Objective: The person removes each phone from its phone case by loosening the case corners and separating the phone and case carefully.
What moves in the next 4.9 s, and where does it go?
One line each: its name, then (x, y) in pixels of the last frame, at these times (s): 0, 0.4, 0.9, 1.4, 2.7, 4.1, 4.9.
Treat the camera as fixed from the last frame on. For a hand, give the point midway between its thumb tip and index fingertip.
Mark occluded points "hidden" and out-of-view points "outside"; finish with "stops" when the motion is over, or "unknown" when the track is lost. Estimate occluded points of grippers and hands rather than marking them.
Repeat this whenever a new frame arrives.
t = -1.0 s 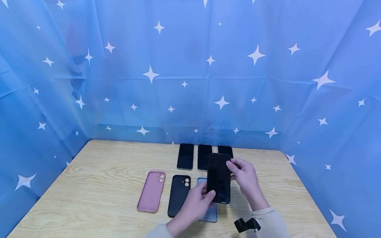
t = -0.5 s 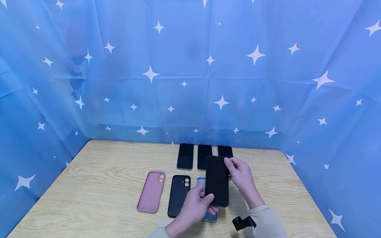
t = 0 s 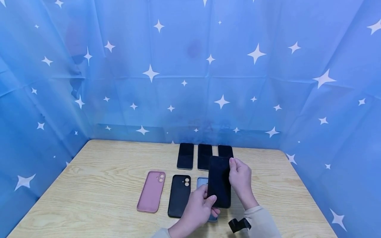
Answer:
black smartphone: (219, 182) (220, 182) (221, 181) (217, 177) (204, 161) (204, 164) (205, 167)
black phone case: (219, 182) (220, 183) (221, 182) (217, 178) (204, 162) (204, 164) (205, 168)
left hand: (220, 198) (220, 196) (221, 194) (217, 190) (206, 173) (205, 175) (206, 178)
right hand: (238, 166) (240, 166) (234, 159) (231, 160) (218, 174) stops

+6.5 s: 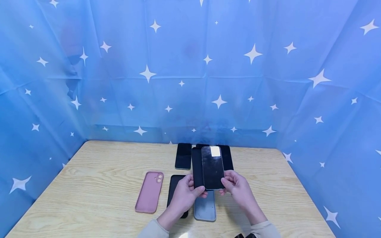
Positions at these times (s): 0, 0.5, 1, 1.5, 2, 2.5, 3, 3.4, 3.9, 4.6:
black smartphone: (213, 168) (218, 167) (223, 165) (229, 161) (235, 158) (241, 157) (246, 156) (247, 157) (247, 159) (246, 161)
black phone case: (203, 169) (205, 171) (210, 175) (215, 178) (219, 183) (223, 186) (225, 190) (226, 190) (227, 191) (229, 192)
left hand: (208, 184) (209, 187) (214, 191) (218, 195) (223, 200) (226, 203) (229, 207) (229, 207) (230, 209) (232, 209)
right hand: (226, 177) (233, 176) (238, 173) (243, 170) (249, 167) (255, 167) (261, 164) stops

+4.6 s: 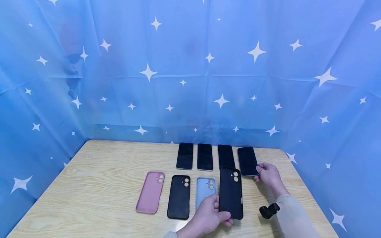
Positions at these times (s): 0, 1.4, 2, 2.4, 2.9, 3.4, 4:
black phone case: (231, 193) (231, 195) (232, 196) (233, 196) (233, 199) (233, 201) (234, 202)
left hand: (234, 211) (234, 212) (236, 213) (237, 212) (239, 215) (239, 223) (233, 211)
right hand: (263, 167) (261, 167) (262, 160) (258, 159) (257, 161) (255, 164) (254, 164)

